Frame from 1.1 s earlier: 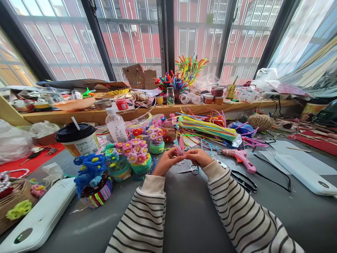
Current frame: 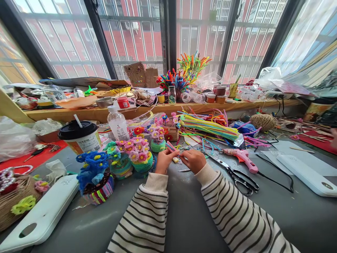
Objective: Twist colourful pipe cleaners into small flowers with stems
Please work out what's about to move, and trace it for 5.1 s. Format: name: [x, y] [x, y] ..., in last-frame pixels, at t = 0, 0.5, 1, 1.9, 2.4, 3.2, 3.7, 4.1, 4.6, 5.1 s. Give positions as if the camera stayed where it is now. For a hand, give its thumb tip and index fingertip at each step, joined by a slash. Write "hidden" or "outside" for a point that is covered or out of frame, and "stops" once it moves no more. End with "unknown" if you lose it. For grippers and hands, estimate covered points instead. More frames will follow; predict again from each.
bunch of pink and blue pipe cleaners: [173, 149] [178, 154] [174, 150] [171, 150] [174, 148] [174, 147] [176, 148] [176, 150] [173, 149] [171, 149]
left hand: [180, 151]/[178, 153] [184, 161]/[186, 157] [183, 153]/[180, 155] [179, 150]/[175, 155] [182, 153]/[182, 148] [180, 151]/[178, 151] [182, 153]/[179, 154] [183, 156]/[181, 155] [179, 151]/[177, 153] [172, 144]/[176, 149]
right hand: [180, 156]/[181, 158] [186, 162]/[187, 163] [182, 157]/[184, 159] [179, 153]/[180, 157] [179, 157]/[182, 160] [179, 157]/[181, 159] [180, 160]/[182, 161] [182, 162]/[183, 163] [180, 158]/[181, 159] [186, 146]/[178, 156]

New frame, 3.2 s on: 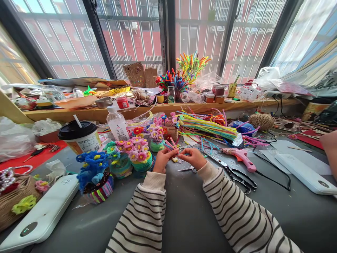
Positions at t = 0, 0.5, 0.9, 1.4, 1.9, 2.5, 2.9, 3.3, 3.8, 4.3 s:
bunch of pink and blue pipe cleaners: [173, 147] [175, 148] [175, 150] [172, 148] [170, 149] [186, 152] [190, 149] [194, 148] [194, 147] [190, 151]
left hand: [179, 150]/[177, 150] [181, 153]/[178, 153] [182, 155]/[180, 154] [178, 151]/[176, 153] [171, 143]/[175, 148] [185, 154]/[185, 162] [186, 154]/[186, 159] [188, 156]/[186, 162] [188, 160]/[183, 164] [189, 159]/[187, 163]
right hand: [178, 156]/[180, 158] [179, 159]/[181, 161] [181, 161]/[182, 162] [179, 157]/[180, 159] [185, 145]/[177, 155] [185, 144]/[182, 149] [190, 141]/[189, 150] [195, 138]/[193, 146] [197, 137]/[196, 144] [183, 151]/[180, 157]

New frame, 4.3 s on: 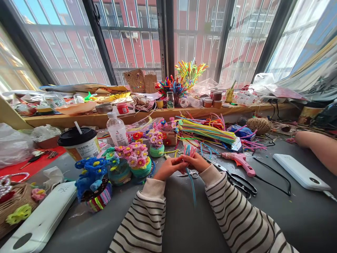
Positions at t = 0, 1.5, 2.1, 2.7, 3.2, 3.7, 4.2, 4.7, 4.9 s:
bunch of pink and blue pipe cleaners: [189, 156] [182, 156] [182, 153] [181, 156] [182, 155] stops
left hand: [188, 164]/[187, 169] [184, 159]/[181, 163] [182, 157]/[182, 157] [181, 155]/[176, 156] [180, 155]/[176, 156] [182, 157]/[179, 156] [180, 155]/[176, 158] stops
right hand: [182, 156]/[179, 162] [185, 154]/[186, 156] [185, 151]/[186, 157] [185, 151]/[186, 156] [186, 151]/[187, 155] [186, 151]/[187, 155] [186, 151]/[184, 157] stops

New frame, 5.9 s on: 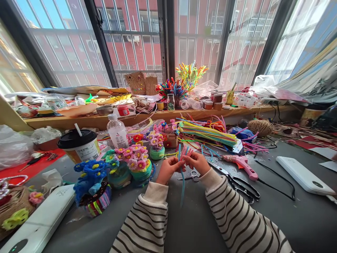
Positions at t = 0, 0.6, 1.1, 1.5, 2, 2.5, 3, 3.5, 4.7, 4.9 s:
bunch of pink and blue pipe cleaners: [183, 156] [187, 162] [183, 155] [182, 155] [186, 156] [190, 156] [189, 156] [191, 159] [180, 151] [180, 150]
left hand: [185, 162]/[182, 165] [188, 171]/[187, 174] [184, 159]/[188, 156] [174, 152]/[181, 152] [191, 166]/[189, 173] [189, 162]/[187, 171] [186, 161]/[185, 169] [186, 161]/[189, 169] [177, 159]/[176, 157] [176, 158]/[175, 156]
right hand: [184, 156]/[185, 161] [183, 163]/[184, 168] [186, 153]/[184, 154] [190, 152]/[185, 154] [185, 158]/[182, 161] [194, 148]/[191, 151] [198, 146]/[195, 148] [203, 144]/[200, 144] [227, 159]/[224, 156] [240, 185]/[239, 178]

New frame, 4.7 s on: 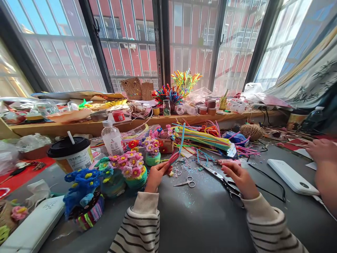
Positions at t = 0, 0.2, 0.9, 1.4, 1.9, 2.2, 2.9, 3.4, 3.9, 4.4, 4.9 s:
bunch of pink and blue pipe cleaners: [175, 157] [176, 155] [175, 153] [173, 152] [178, 154] [183, 157] [182, 163] [186, 160] [187, 156] stops
large black-handled scissors: [225, 182] [226, 184] [229, 188] [218, 191] [190, 199] [185, 195] [183, 198] [181, 193] stops
left hand: [172, 164]/[172, 163] [171, 164]/[171, 162] [168, 161]/[167, 161] [166, 160]/[165, 161] [168, 161]/[166, 163] [172, 163]/[169, 166] [170, 164]/[172, 170] [172, 163]/[174, 171] [175, 164]/[177, 170] stops
right hand: [221, 163]/[218, 160] [235, 189]/[233, 182] [233, 189]/[233, 195] [237, 195]/[228, 200] [210, 202]/[200, 207] [204, 198]/[197, 204] [192, 203]/[193, 207] [195, 200]/[192, 204] [197, 199]/[194, 204] [199, 200]/[197, 207] [194, 203]/[198, 206]

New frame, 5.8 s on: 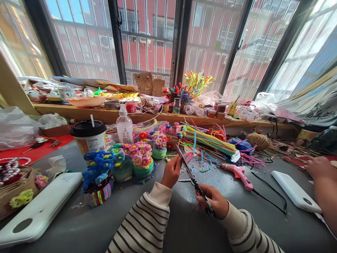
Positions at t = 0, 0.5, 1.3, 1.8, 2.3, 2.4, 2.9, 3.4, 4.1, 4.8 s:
bunch of pink and blue pipe cleaners: [190, 154] [192, 157] [188, 162] [188, 162] [188, 162] [188, 162] [188, 162] [189, 163] [191, 157] [195, 156]
large black-handled scissors: [195, 183] [196, 182] [220, 181] [228, 184] [242, 189] stops
left hand: [181, 159]/[182, 166] [183, 160]/[181, 168] [177, 157]/[178, 156] [183, 163]/[182, 161] [185, 165]/[183, 164] [185, 164]/[183, 163] [183, 162]/[182, 161] [182, 166]/[184, 163] [176, 153]/[178, 153] [179, 156]/[178, 156]
right hand: [197, 199]/[200, 200] [199, 195]/[202, 197] [221, 189]/[224, 188] [198, 170]/[195, 164] [187, 166]/[185, 164] [187, 165]/[185, 164] [195, 158]/[195, 160] [199, 160]/[198, 161] [189, 157]/[187, 158] [193, 155]/[192, 157]

